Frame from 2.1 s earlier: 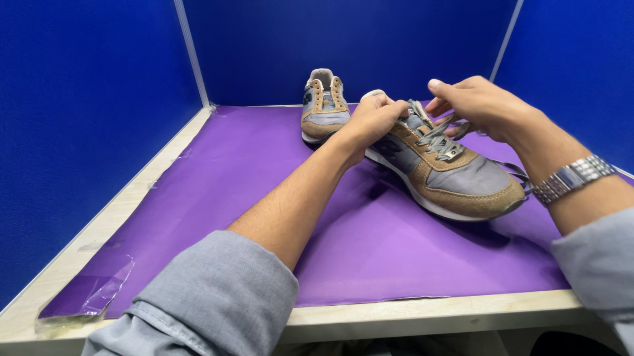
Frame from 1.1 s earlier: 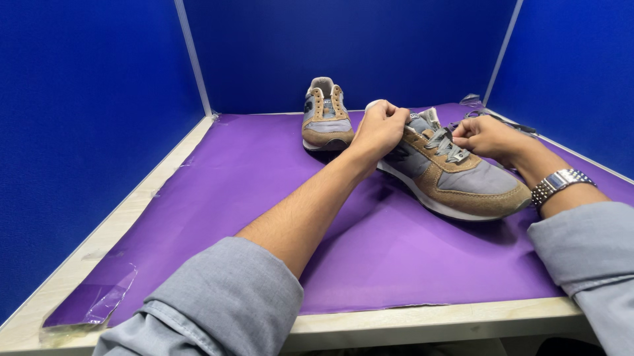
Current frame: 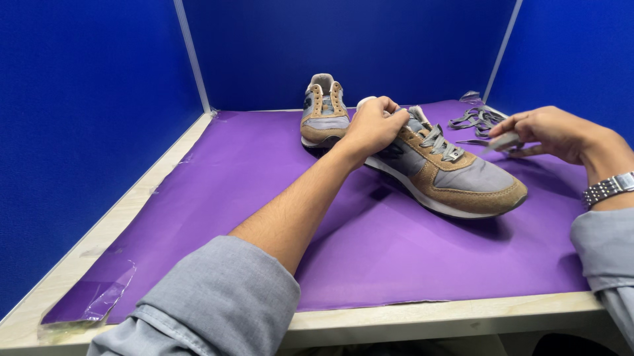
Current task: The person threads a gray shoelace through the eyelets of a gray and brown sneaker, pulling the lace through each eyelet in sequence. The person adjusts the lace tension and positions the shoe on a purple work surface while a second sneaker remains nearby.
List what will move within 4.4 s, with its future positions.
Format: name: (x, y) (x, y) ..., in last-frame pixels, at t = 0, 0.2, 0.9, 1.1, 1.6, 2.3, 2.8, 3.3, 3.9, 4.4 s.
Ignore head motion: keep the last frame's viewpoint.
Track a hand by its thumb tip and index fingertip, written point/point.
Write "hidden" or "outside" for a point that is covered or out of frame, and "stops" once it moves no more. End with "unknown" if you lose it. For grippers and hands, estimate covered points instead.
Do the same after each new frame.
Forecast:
left hand: (405, 116)/(399, 118) (404, 115)/(399, 118) (411, 126)/(401, 122) (412, 127)/(400, 122) (410, 128)/(399, 123) (411, 127)/(401, 125) (410, 144)/(398, 121) (408, 143)/(400, 123) (406, 137)/(402, 124) (406, 138)/(402, 125)
right hand: (515, 130)/(493, 134) (501, 141)/(495, 138) (468, 145)/(464, 140) (468, 144)/(473, 143) (430, 113)/(421, 109) (428, 131)/(426, 128) (428, 127)/(425, 124) (423, 132)/(421, 128) (413, 119)/(416, 120) (513, 49)/(506, 60)

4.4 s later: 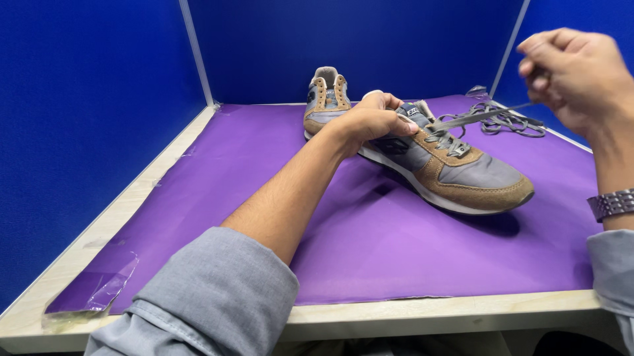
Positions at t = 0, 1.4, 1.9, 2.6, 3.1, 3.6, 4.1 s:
gray and brown sneaker: (450, 161) (451, 162) (449, 162) (450, 164) (459, 199) (468, 164) (439, 180)
gray shoelace: (446, 136) (447, 137) (449, 138) (454, 147) (396, 149) (448, 140) (405, 181)
left hand: (416, 131)/(411, 117) (416, 132)/(410, 118) (416, 131)/(408, 116) (416, 130)/(408, 115) (411, 124)/(408, 115) (396, 113)/(403, 120) (400, 137)/(407, 118)
right hand: (530, 38)/(523, 50) (535, 51)/(535, 57) (438, 97)/(435, 105) (427, 134)/(437, 144) (369, 157)/(374, 153) (343, 133)/(352, 140) (343, 96)/(352, 104)

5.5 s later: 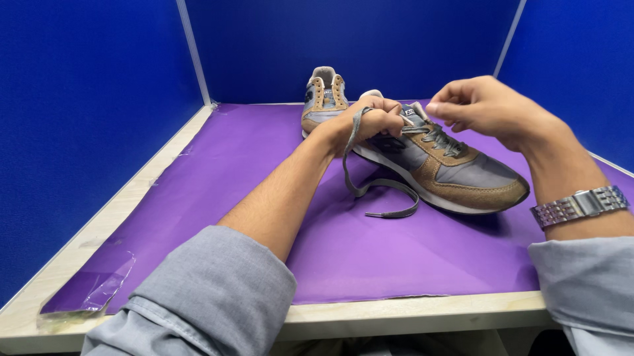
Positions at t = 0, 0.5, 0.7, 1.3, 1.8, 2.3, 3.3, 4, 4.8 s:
gray shoelace: (436, 137) (440, 136) (440, 137) (444, 138) (439, 138) (438, 140) (390, 141) (432, 143) (439, 141)
left hand: (399, 131)/(390, 132) (379, 134)/(404, 94) (392, 106)/(398, 92) (425, 130)/(407, 119) (415, 132)/(391, 120) (414, 132)/(409, 127) (414, 135)/(409, 124) (417, 135)/(414, 123) (416, 133)/(414, 120)
right hand: (429, 111)/(431, 117) (444, 130)/(436, 133) (448, 106)/(443, 114) (489, 113)/(482, 133) (498, 119)/(505, 123) (437, 114)/(442, 117) (419, 135)/(430, 151) (426, 130)/(441, 124) (436, 124)/(439, 129)

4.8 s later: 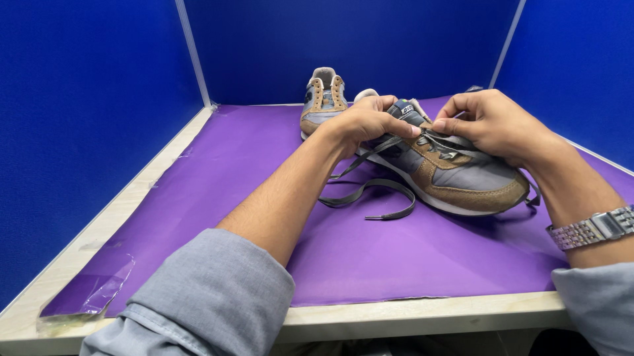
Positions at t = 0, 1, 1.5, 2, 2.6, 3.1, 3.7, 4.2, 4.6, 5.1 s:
right hand: (436, 126)/(439, 132) (451, 119)/(453, 121) (443, 120)/(437, 114) (495, 113)/(508, 120) (462, 112)/(467, 115) (486, 98)/(494, 101) (439, 125)/(437, 123) (446, 124)/(443, 122) (439, 104)/(431, 105) (446, 110)/(442, 110)

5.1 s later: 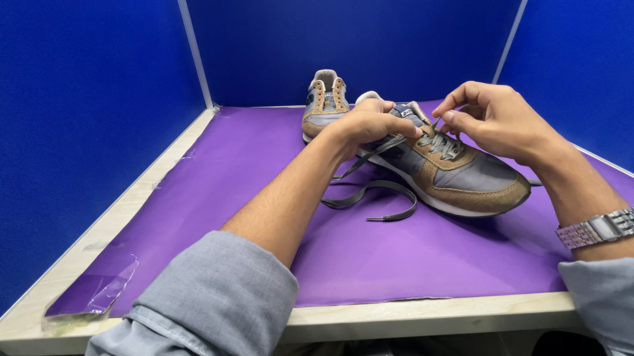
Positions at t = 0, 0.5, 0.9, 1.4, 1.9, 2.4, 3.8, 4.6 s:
right hand: (447, 113)/(442, 113) (431, 120)/(454, 139) (428, 123)/(454, 145) (423, 126)/(454, 147) (433, 126)/(443, 137) (431, 121)/(432, 122) (438, 122)/(443, 127) (443, 106)/(445, 112)

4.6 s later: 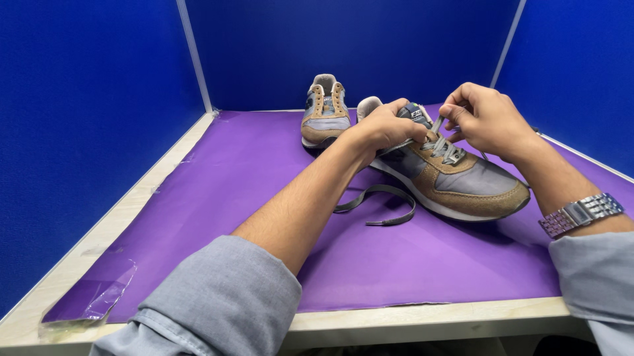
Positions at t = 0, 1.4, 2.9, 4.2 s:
left hand: (424, 140)/(422, 125) (432, 140)/(414, 127) (429, 132)/(426, 129) (407, 112)/(401, 111)
right hand: (443, 108)/(446, 113) (533, 127)/(531, 122) (454, 129)/(452, 127) (440, 135)/(452, 137)

